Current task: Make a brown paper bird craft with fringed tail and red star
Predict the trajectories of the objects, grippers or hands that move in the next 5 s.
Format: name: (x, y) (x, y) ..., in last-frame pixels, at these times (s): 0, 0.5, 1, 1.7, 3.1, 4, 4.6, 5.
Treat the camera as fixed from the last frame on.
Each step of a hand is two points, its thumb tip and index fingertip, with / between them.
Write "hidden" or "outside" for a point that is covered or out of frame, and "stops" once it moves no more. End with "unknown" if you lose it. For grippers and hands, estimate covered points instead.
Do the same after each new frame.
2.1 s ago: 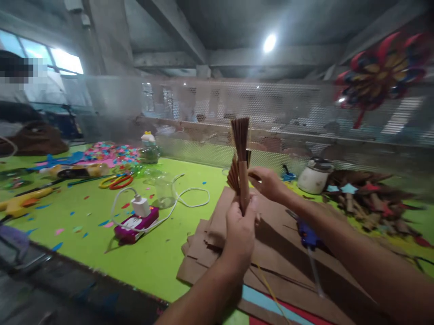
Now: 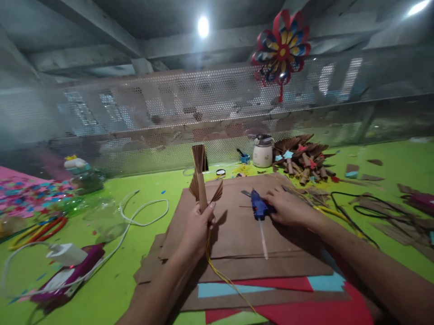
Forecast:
brown paper bird body with fringed tail and yellow string: (201, 188) (202, 190) (212, 186) (221, 193) (220, 193) (219, 192) (211, 192) (214, 193)
pleated brown paper wing: (217, 193) (220, 198) (235, 200) (247, 211) (245, 211) (245, 208) (234, 202) (237, 200)
blue hot glue gun: (259, 205) (283, 186) (282, 191) (290, 206) (284, 204) (269, 198) (253, 195) hidden
left hand: (218, 203)/(212, 210) (220, 206)/(214, 211) (226, 218)/(223, 215) (235, 230)/(232, 225) (235, 229)/(231, 225) (231, 226)/(230, 224) (230, 214)/(226, 214) (230, 219)/(231, 221)
right hand: (270, 211)/(266, 206) (272, 202)/(266, 192) (277, 189)/(263, 194) (280, 214)/(269, 223) (278, 211)/(266, 217) (269, 204)/(262, 197) (240, 211)/(239, 212) (233, 212)/(232, 208)

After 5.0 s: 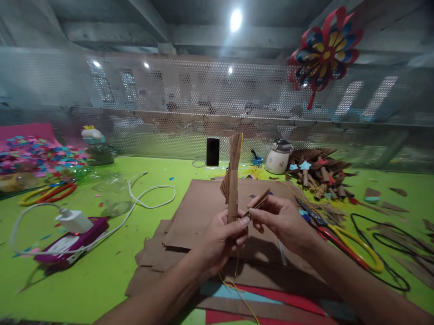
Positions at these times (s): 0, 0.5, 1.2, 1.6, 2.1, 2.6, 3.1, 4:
brown paper bird body with fringed tail and yellow string: (233, 188) (247, 196) stops
pleated brown paper wing: (259, 200) (266, 193) (262, 195) (266, 198) (268, 200) (270, 204) (269, 205) (264, 203)
left hand: (249, 219)/(248, 222) (253, 240)/(256, 228) (259, 236)/(262, 231) (261, 227)/(264, 229) (259, 224)/(263, 230) (257, 221)/(259, 231) (254, 219)/(257, 233) (252, 218)/(254, 231)
right hand: (254, 212)/(251, 208) (260, 203)/(259, 204) (255, 208)/(255, 205) (256, 209)/(256, 210) (257, 210)/(257, 211) (255, 213)/(257, 213) (256, 213)/(257, 214) (254, 213)/(253, 211)

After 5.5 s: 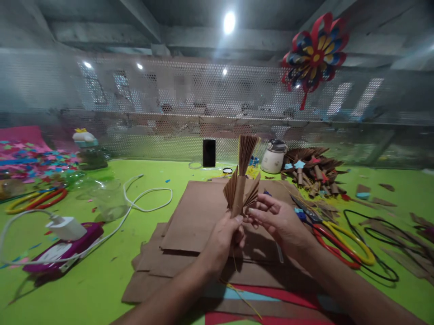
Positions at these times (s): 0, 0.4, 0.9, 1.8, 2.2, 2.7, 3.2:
right hand: (251, 212)/(247, 201) (252, 208)/(248, 217) (250, 218)/(239, 216) (251, 225)/(238, 222) (248, 228)/(237, 224) (251, 228)/(241, 225) (258, 216)/(254, 221)

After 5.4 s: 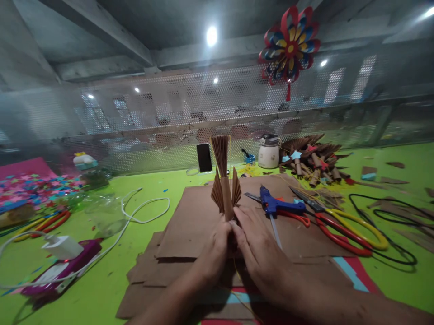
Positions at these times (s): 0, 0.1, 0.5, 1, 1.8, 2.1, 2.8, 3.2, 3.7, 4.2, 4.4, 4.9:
brown paper bird body with fringed tail and yellow string: hidden hidden (228, 193) (225, 191) (224, 194) (218, 191) (216, 193) (233, 190) (208, 185) (216, 191) (202, 189) (142, 223)
pleated brown paper wing: hidden hidden (238, 190) (235, 187) (234, 188) (228, 186) (227, 184) (243, 187) (221, 182) (226, 185) (215, 181) (159, 214)
right hand: (236, 228)/(228, 210) (236, 228)/(229, 209) (236, 226)/(228, 210) (236, 225)/(230, 207) (237, 227)/(229, 210) (241, 217)/(236, 211) (241, 212)/(235, 201) (239, 223)/(229, 218) (251, 221)/(260, 242) (247, 210)/(265, 223) (241, 227)/(251, 238) (237, 242)/(250, 252)

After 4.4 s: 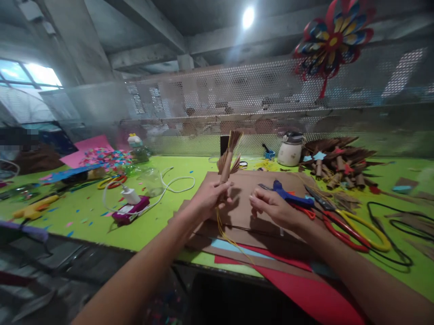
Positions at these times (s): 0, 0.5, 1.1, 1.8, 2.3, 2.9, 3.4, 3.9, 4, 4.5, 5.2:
brown paper bird body with fringed tail and yellow string: (227, 167) (183, 184) (185, 196) (190, 191) stops
pleated brown paper wing: (235, 165) (190, 184) hidden hidden hidden hidden hidden hidden hidden hidden hidden
left hand: (234, 184)/(234, 187) (188, 189)/(188, 202) (186, 190)/(180, 199) (255, 186)/(249, 197) (254, 191)/(252, 193) (245, 182)/(240, 196) (232, 171)/(233, 183) (217, 192)/(214, 197) (215, 189)/(212, 193) (203, 189)/(199, 192) (175, 197)/(174, 199)
right hand: (250, 199)/(257, 210) (245, 212)/(254, 220) (246, 208)/(257, 218) (255, 189)/(260, 202) (251, 192)/(252, 193) (257, 187)/(269, 204) (246, 201)/(255, 216) (241, 220)/(243, 224) (243, 215)/(246, 223) (246, 209)/(243, 208) (237, 229)/(233, 214)

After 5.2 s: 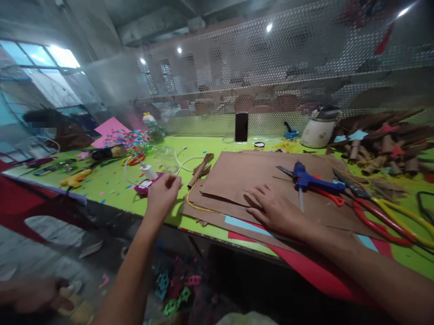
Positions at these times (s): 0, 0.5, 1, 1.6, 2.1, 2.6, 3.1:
left hand: (186, 174)/(185, 177) (189, 215)/(191, 201) (191, 185)/(195, 182) (206, 218)/(208, 204) (196, 205)/(203, 202) (198, 207)/(202, 205) (193, 196)/(195, 191)
right hand: (249, 209)/(244, 194) (243, 222)/(236, 206) (228, 224)/(225, 201) (240, 202)/(234, 205) (242, 195)/(241, 203) (241, 198)/(241, 205) (241, 202)/(239, 207)

